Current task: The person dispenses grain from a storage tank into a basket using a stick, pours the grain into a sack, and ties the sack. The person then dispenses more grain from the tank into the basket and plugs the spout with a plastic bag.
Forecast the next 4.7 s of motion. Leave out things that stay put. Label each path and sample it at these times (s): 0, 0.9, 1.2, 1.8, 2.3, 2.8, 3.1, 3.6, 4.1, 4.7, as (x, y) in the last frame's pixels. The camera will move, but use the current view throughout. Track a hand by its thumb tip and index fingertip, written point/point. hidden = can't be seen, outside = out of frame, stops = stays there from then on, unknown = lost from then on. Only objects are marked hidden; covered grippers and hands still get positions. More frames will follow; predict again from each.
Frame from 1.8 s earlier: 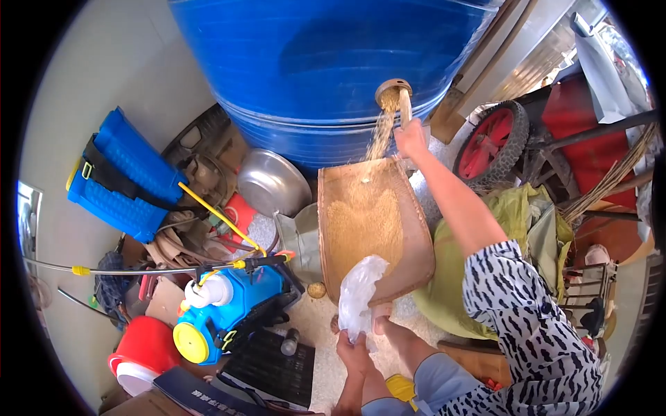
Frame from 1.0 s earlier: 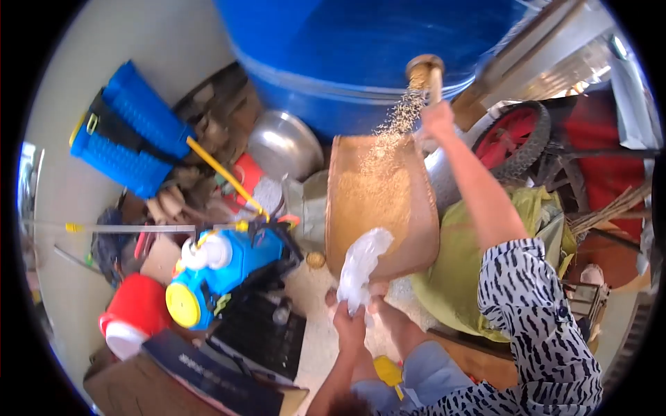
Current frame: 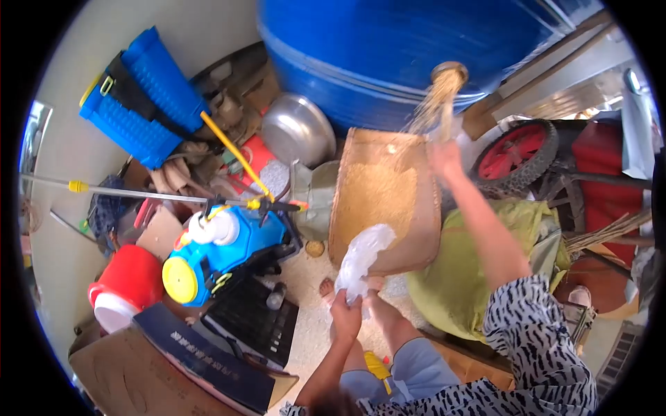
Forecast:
wooden-handled sickle (stick tool): (447, 120) (448, 123) (452, 119) (446, 108) (449, 103) (451, 122) (454, 103) (449, 122) (454, 92) (447, 125)
white translucent plastic bag: (360, 260) (360, 252) (363, 251) (357, 257) (370, 251) (371, 254) (378, 252) (373, 256) (371, 254) (359, 259)
left hand: (357, 298)/(354, 292) (354, 292)/(350, 289) (354, 287)/(351, 282) (354, 294)/(351, 292) (359, 289)/(356, 285) (362, 291)/(358, 287) (368, 288)/(366, 285) (363, 295)/(361, 290) (364, 295)/(357, 288) (355, 295)/(351, 291)
right hand: (430, 144)/(433, 148) (432, 148)/(435, 151) (433, 146)/(433, 156) (430, 135)/(435, 140) (434, 130)/(433, 139) (438, 150)/(437, 159) (438, 129)/(436, 138) (433, 152)/(435, 159) (443, 118)/(448, 126) (429, 146)/(427, 154)

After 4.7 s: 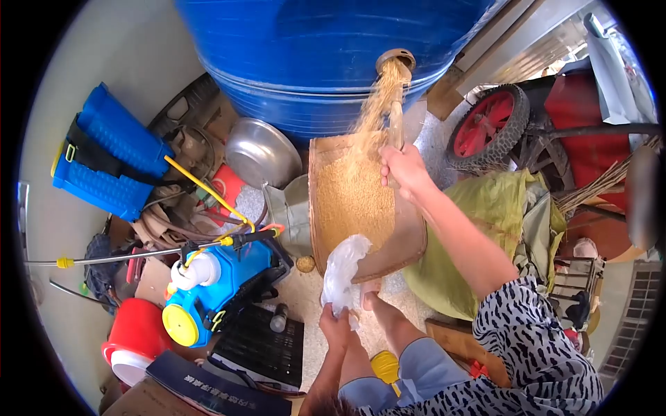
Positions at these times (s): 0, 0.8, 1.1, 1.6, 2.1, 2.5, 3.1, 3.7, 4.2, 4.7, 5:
wooden-handled sickle (stick tool): (396, 120) (399, 113) (397, 101) (398, 115) (389, 199) (392, 208) (364, 225) (432, 159) (414, 138) (401, 91) (413, 117)
white translucent plastic bag: (341, 272) (337, 284) (341, 277) (348, 276) (348, 276) (354, 275) (342, 276) (343, 268) (330, 283) (334, 278) (340, 277)
left hand: (344, 309)/(340, 306) (338, 317)/(335, 313) (343, 313)/(340, 309) (347, 312)/(343, 309) (347, 307)/(344, 304) (355, 303)/(353, 300) (346, 304)/(343, 302) (343, 311)/(340, 306) (335, 323)/(331, 320) (335, 317)/(332, 314) (342, 313)/(338, 309)
right hand: (381, 147)/(381, 156) (390, 142)/(392, 151) (383, 126)/(386, 137) (386, 148)/(388, 160) (387, 223)/(389, 222) (402, 227)/(397, 212) (363, 247)/(367, 248) (420, 203)/(421, 208) (402, 174)/(403, 182) (394, 107)/(397, 120) (410, 141)/(411, 152)

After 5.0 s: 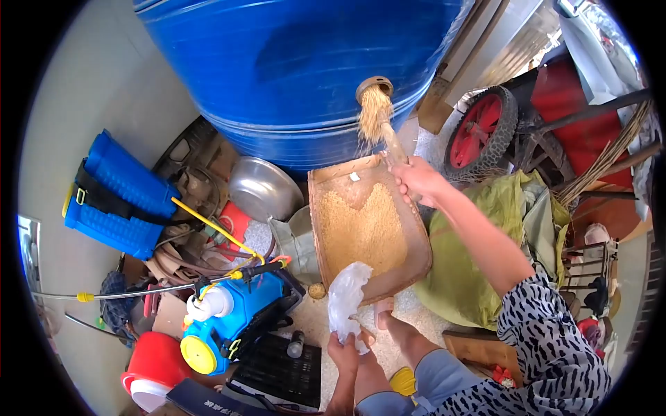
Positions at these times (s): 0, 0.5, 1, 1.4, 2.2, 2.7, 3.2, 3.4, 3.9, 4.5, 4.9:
wooden-handled sickle (stick tool): (392, 142) (382, 128) (381, 122) (389, 128) (387, 142) (387, 138) (397, 134) (393, 130) (408, 177) (408, 137) (527, 220)
white translucent plastic bag: (346, 300) (350, 294) (352, 292) (351, 291) (350, 294) (347, 290) (361, 286) (363, 285) (363, 285) (372, 284) (365, 271)
left hand: (351, 333)/(347, 330) (355, 329)/(352, 326) (357, 328)/(354, 326) (357, 328)/(354, 324) (356, 329)/(352, 326) (354, 325)/(351, 322) (365, 322)/(361, 319) (367, 321)/(364, 317) (368, 322)/(364, 318) (376, 319)/(371, 314) (359, 309)/(350, 302)
right hand: (392, 166)/(395, 176) (380, 152)/(386, 162) (375, 150)/(381, 161) (387, 151)/(393, 163) (384, 165)/(389, 175) (384, 159)/(385, 170) (392, 156)/(394, 168) (387, 155)/(392, 166) (405, 212)/(406, 216) (426, 176)/(432, 180) (523, 255)/(523, 254)

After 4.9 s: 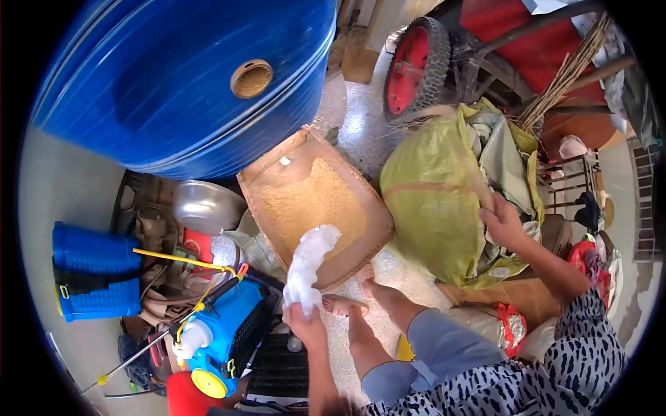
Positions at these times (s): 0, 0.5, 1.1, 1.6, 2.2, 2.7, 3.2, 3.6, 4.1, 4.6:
white translucent plastic bag: (306, 268) (317, 210) (280, 239) (265, 156) (254, 83) (252, 78) (250, 80) (250, 80) (251, 93) (254, 85)
left hand: (314, 307)/(303, 303) (313, 271)/(308, 259) (295, 249)/(283, 233) (267, 173)/(262, 168) (259, 112)/(251, 98) (252, 97)/(249, 85) (253, 138)/(258, 132) (325, 270)/(327, 271) (247, 111)/(240, 113) (253, 100)/(253, 102)
right hand: (480, 212)/(481, 208) (361, 225)/(345, 159) (292, 241)/(282, 221) (286, 175)/(287, 143) (259, 88)/(262, 86) (263, 91)/(261, 86) (269, 99)/(262, 85) (250, 82)/(259, 83) (279, 119)/(285, 120) (276, 85)/(275, 86)

